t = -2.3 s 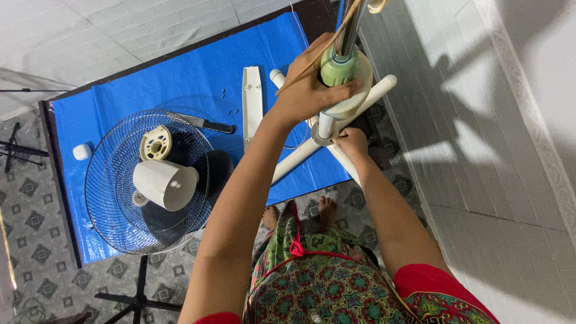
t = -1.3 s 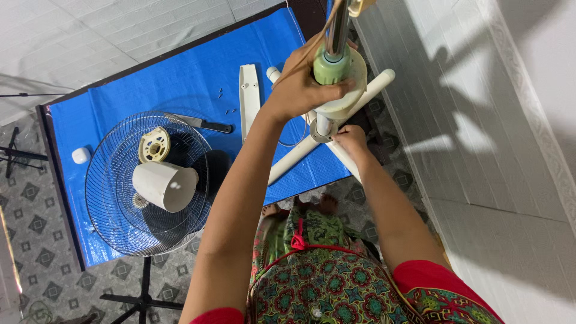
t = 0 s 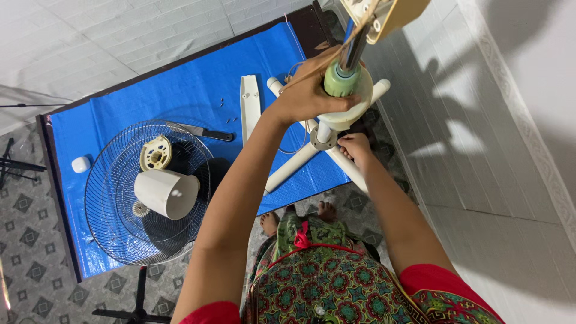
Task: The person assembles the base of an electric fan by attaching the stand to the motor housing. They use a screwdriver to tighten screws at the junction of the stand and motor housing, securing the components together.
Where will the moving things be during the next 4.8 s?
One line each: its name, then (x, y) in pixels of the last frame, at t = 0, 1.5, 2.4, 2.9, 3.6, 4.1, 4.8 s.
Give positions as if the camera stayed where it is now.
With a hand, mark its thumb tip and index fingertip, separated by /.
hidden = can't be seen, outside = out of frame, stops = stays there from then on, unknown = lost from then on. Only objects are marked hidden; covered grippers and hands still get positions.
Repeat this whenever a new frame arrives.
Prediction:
fan stand pole with green collar: (342, 77) (338, 76) (336, 73) (337, 74) (335, 77) (334, 78) (323, 68)
round cream plastic base cover: (347, 101) (344, 97) (325, 137) (322, 136) (327, 121) (335, 107) (326, 99)
left hand: (355, 105)/(361, 62) (362, 92)/(339, 66) (358, 91)/(340, 53) (361, 94)/(341, 60) (354, 96)/(344, 47) (356, 98)/(347, 51) (341, 91)/(332, 49)
right hand: (339, 141)/(338, 143) (335, 143)/(337, 145) (328, 158)/(346, 118) (314, 149)/(335, 126) (319, 143)/(351, 89) (317, 133)/(348, 72) (346, 102)/(355, 78)

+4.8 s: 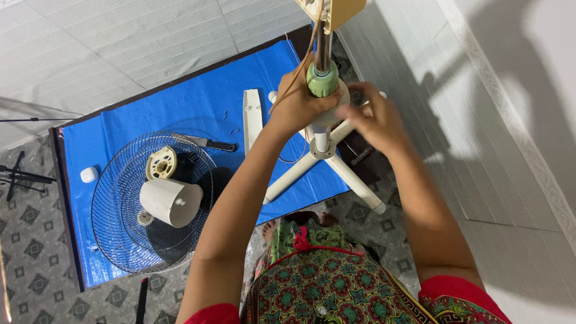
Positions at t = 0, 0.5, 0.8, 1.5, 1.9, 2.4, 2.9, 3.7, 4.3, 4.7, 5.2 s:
fan stand pole with green collar: (322, 77) (328, 81) (332, 85) (330, 78) (330, 79) (331, 81) (335, 82) stops
left hand: (340, 99)/(330, 60) (348, 99)/(338, 56) (352, 104)/(342, 60) (348, 98)/(338, 63) (348, 100)/(340, 62) (350, 101)/(341, 58) (354, 103)/(345, 56) (354, 103)/(345, 56) (353, 104)/(346, 57) (355, 104)/(346, 57) (352, 105)/(343, 53)
right hand: (344, 110)/(353, 89) (355, 146)/(349, 149) (345, 158)/(340, 145) (342, 156)/(337, 146) (349, 150)/(349, 142) (342, 151)/(341, 147) (320, 163)/(317, 160) (312, 156)/(312, 155) (315, 158)/(315, 154) (330, 173)/(330, 169) (336, 147)/(377, 105)

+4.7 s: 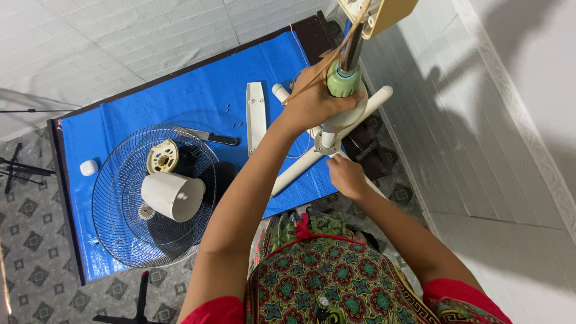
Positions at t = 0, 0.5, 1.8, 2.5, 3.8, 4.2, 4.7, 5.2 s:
fan stand pole with green collar: (344, 78) (341, 80) (342, 85) (335, 63) (338, 72) stops
round cream plastic base cover: (343, 105) (342, 106) (337, 103) (329, 80) (333, 87) stops
left hand: (362, 100)/(355, 52) (359, 101)/(352, 47) (320, 106)/(324, 58) (317, 72)/(329, 68) (309, 151)/(309, 146) (311, 143)/(312, 136) (315, 144)/(313, 131) (312, 145)/(311, 142)
right hand: (332, 170)/(332, 166) (341, 144)/(384, 101) (323, 126)/(329, 79) (313, 112)/(321, 58) (310, 110)/(320, 67) (309, 111)/(321, 66) (311, 112)/(320, 65) (312, 109)/(325, 64)

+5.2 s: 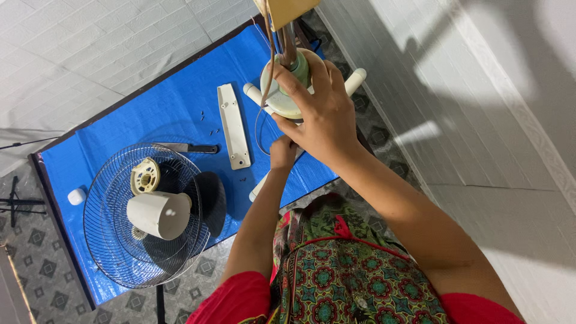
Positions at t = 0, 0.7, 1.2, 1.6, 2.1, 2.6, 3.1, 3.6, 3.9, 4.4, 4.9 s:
left hand: (297, 140)/(295, 137) (289, 136)/(287, 134) (291, 141)/(288, 140) (290, 141)/(288, 140) (291, 143)/(289, 141) (294, 140)/(291, 138) (292, 138)/(290, 135) (294, 150)/(293, 146) (292, 163)/(289, 163) (294, 144)/(291, 144) (296, 144)/(299, 138)
right hand: (275, 114)/(271, 69) (276, 116)/(271, 68) (275, 118)/(270, 70) (277, 114)/(276, 67) (282, 111)/(283, 58) (276, 120)/(270, 77) (276, 117)/(269, 75) (277, 124)/(268, 83) (279, 124)/(269, 86) (279, 120)/(270, 85) (280, 119)/(273, 81)

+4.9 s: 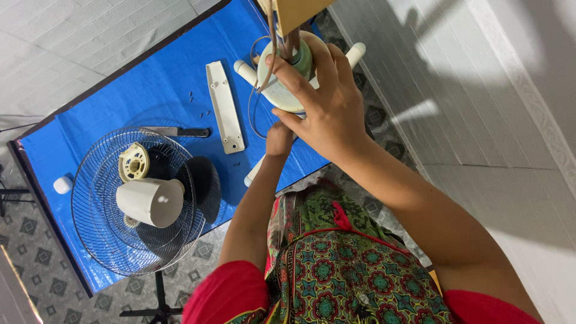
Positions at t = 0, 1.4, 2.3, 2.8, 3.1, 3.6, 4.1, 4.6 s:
right hand: (279, 106)/(272, 65) (280, 111)/(276, 64) (275, 116)/(267, 64) stops

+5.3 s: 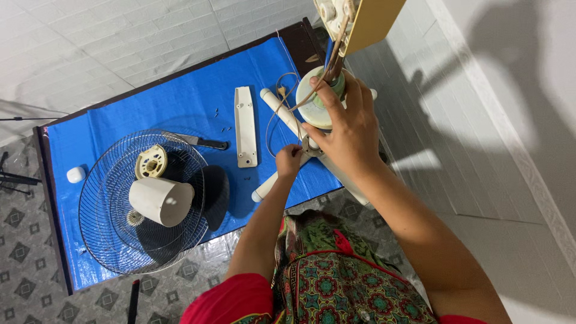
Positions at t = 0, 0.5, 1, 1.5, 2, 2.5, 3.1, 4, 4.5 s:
left hand: (301, 151)/(300, 148) (303, 145)/(302, 145) (305, 148)/(305, 144) (306, 148)/(310, 137) (307, 147)/(308, 138) (305, 146)/(301, 142) (306, 147)/(304, 143) stops

